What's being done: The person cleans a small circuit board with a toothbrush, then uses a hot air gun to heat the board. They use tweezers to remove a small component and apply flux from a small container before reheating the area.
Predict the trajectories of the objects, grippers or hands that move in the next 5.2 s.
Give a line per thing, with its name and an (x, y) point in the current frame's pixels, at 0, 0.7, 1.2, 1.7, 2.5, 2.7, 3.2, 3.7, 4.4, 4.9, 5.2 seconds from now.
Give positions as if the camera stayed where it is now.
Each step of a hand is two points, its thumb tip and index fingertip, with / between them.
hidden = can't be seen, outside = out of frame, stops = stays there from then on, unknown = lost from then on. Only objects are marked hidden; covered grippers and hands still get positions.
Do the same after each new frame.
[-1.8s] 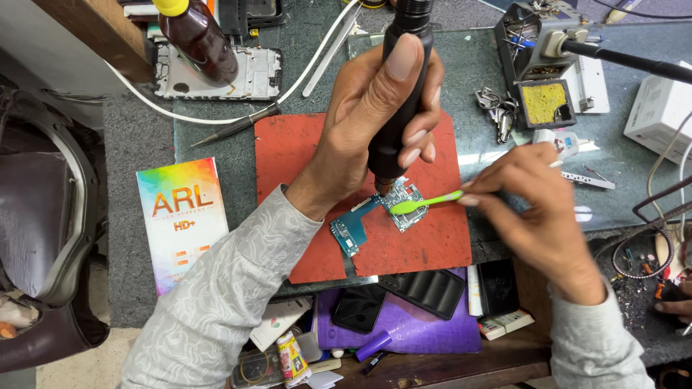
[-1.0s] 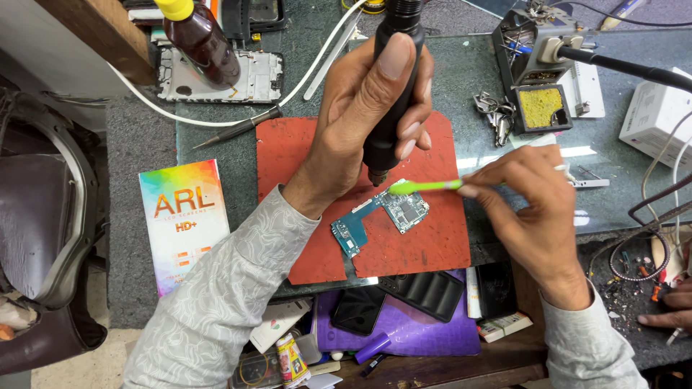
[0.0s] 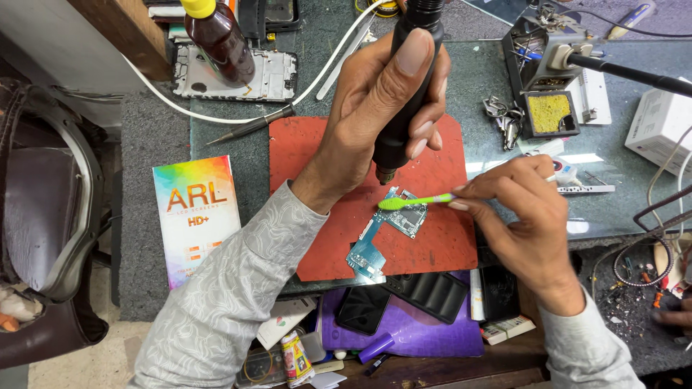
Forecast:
black hot air gun: (405, 103) (403, 103) (380, 102) (372, 95) (385, 101) (382, 102) (384, 104) (385, 102) (385, 104) stops
green and purple toothbrush: (454, 198) (478, 197) (456, 188) (421, 194) (430, 192) (416, 207) (423, 196) (422, 203) (429, 196) (419, 203) (421, 202)
small blue circuit board: (385, 229) (366, 232) (350, 229) stops
left hand: (403, 51)/(433, 97) (394, 50)/(432, 98) (375, 18)/(414, 86) (372, 20)/(411, 82) (383, 25)/(416, 88) (384, 22)/(416, 88) (380, 25)/(416, 94) (382, 32)/(414, 97) stops
right hand: (461, 200)/(466, 193) (485, 200)/(489, 194) (457, 194)/(456, 175) (425, 200)/(430, 190) (432, 197)/(442, 190) (416, 216)/(423, 204) (426, 203)/(431, 196) (425, 211)/(417, 198) (437, 203)/(429, 194) (439, 210)/(435, 200) (434, 208)/(435, 198)

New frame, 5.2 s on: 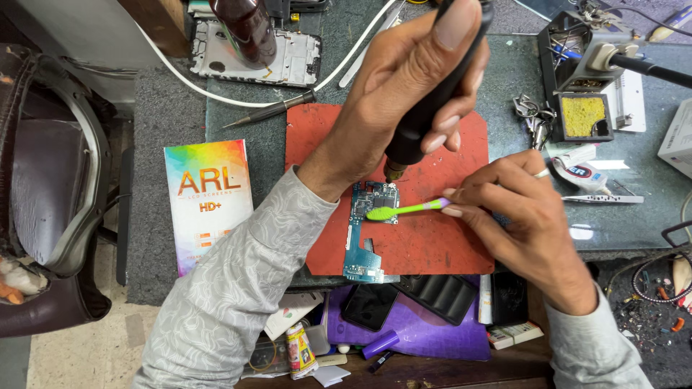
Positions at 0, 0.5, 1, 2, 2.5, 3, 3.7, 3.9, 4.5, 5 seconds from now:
black hot air gun: (426, 103) (414, 98) (402, 99) (411, 98) (417, 99) (413, 98) (414, 95) (413, 102) (404, 95) (394, 98)
green and purple toothbrush: (443, 202) (453, 186) (459, 191) (446, 203) (443, 197) (451, 204) (427, 202) (444, 204) (422, 198) (442, 192)
left hand: (441, 23)/(459, 97) (426, 20)/(447, 85) (432, 15)/(439, 87) (448, 6)/(454, 81) (447, 10)/(451, 89) (437, 16)/(449, 88) (443, 18)/(446, 93) (444, 11)/(449, 93) (438, 1)/(443, 84) (411, 16)/(429, 92)
right hand: (457, 209)/(459, 199) (455, 192)/(465, 184) (458, 195)/(464, 188) (451, 210)/(452, 202) (449, 207)/(452, 199) (464, 213)/(460, 202) (445, 212)/(441, 206) (452, 208)/(448, 202) (440, 210)/(437, 204) (471, 200)/(455, 193)

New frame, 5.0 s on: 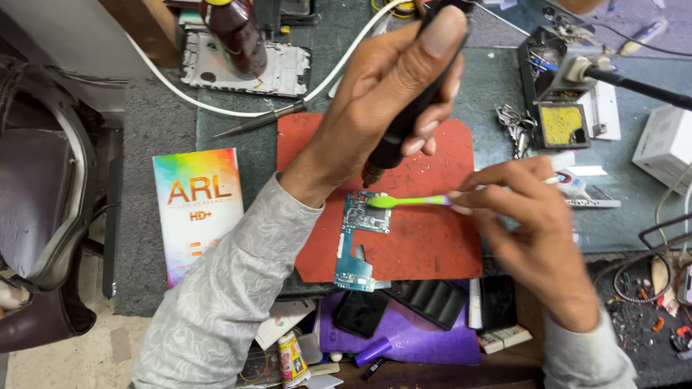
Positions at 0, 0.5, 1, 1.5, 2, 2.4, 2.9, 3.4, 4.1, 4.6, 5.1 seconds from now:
black hot air gun: (409, 108) (421, 111) (423, 110) (420, 106) (425, 111) (429, 106) (421, 101) (428, 110) (476, 107) (456, 124) (450, 105)
green and purple toothbrush: (446, 200) (458, 202) (426, 205) (439, 206) (445, 198) (444, 197) (437, 197) (471, 202) (497, 257) (437, 265) (486, 217)
small blue circuit board: (361, 234) (361, 234) (361, 234) (361, 234) (361, 234) (361, 234) (361, 234) (361, 234) (361, 234) (387, 229) (397, 214)
left hand: (432, 32)/(440, 103) (453, 28)/(453, 103) (464, 26)/(459, 99) (449, 35)/(453, 99) (455, 41)/(453, 105) (458, 30)/(455, 101) (447, 33)/(453, 97) (452, 26)/(455, 112) (521, 46)/(509, 78) (484, 86)/(490, 105) (472, 52)/(480, 81)
right hand: (473, 208)/(458, 201) (483, 208)/(464, 199) (457, 215)/(444, 209) (464, 215)/(444, 204) (473, 208)/(455, 198) (468, 204)/(451, 196) (468, 211)/(453, 198) (492, 210)/(472, 194) (439, 258)/(444, 229) (418, 227)/(453, 239) (475, 226)/(462, 193)

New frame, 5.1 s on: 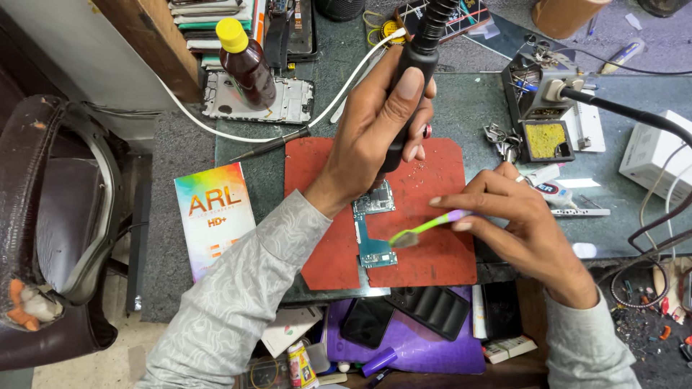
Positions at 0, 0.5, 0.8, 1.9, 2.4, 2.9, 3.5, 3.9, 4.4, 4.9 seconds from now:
black hot air gun: (402, 119) (403, 113) (403, 113) (402, 116) (400, 113) (402, 115) (483, 158) (530, 202) (534, 228) (513, 222)
green and purple toothbrush: (456, 215) (454, 199) (449, 195) (443, 195) (463, 195) (531, 147) (527, 154) stops
left hand: (409, 76)/(427, 98) (402, 78)/(424, 100) (401, 80)/(423, 101) (400, 85)/(423, 106) (399, 84)/(419, 105) (401, 89)/(424, 102) (509, 167)/(516, 144) (392, 146)/(380, 130) (357, 232)/(378, 192) (383, 245)/(370, 189)
right hand: (450, 225)/(435, 197) (461, 201)/(459, 192) (453, 200)/(463, 190) (454, 201)/(451, 194) (478, 199)/(477, 191) (544, 151)/(552, 159) (443, 188)/(444, 164) (494, 196)/(496, 188) (506, 223)/(504, 208) (485, 217)/(488, 206)

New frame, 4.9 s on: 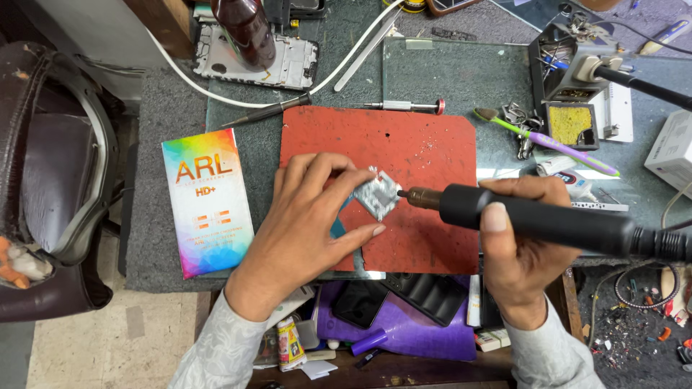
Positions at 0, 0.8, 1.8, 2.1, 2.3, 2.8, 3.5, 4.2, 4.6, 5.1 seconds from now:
black hot air gun: (524, 218) (525, 253) (516, 243) (512, 241) (519, 236) (491, 237) (494, 242) (487, 248) (491, 238) (492, 239)
left hand: (378, 231)/(370, 169) (357, 200)/(349, 186) (348, 224)/(354, 174) (352, 228)/(357, 174) (352, 229)/(357, 175) (352, 226)/(358, 176) (351, 218)/(357, 183) stops
right hand: (494, 210)/(498, 198) (492, 244)/(509, 213) (479, 234)/(491, 207) (476, 234)/(489, 204) (485, 228)/(496, 205) (461, 229)/(474, 199) (463, 235)/(471, 204) (457, 242)/(468, 206) (463, 231)/(473, 200) (463, 230)/(475, 201)

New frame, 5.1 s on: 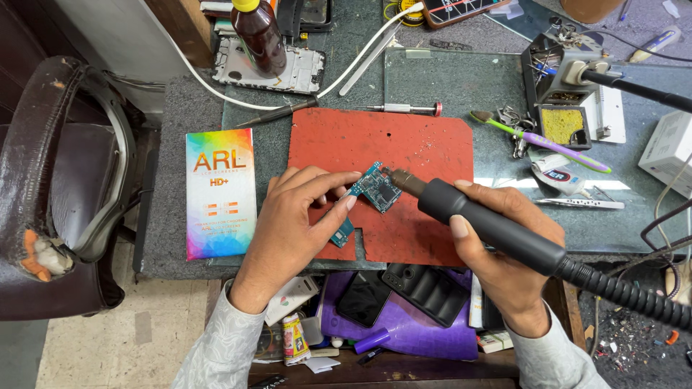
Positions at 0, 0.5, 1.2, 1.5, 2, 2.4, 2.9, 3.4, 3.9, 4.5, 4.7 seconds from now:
black hot air gun: (483, 223) (480, 234) (483, 236) (483, 236) (484, 240) (484, 244) (492, 236) (497, 236) (495, 239) stops
right hand: (457, 215)/(467, 187) (454, 226)/(464, 196) (456, 227)/(464, 198) (456, 227)/(464, 198) (455, 230)/(464, 199) (455, 233)/(466, 203) (462, 227)/(472, 201) (471, 226)/(477, 201) (465, 232)/(471, 206) stops

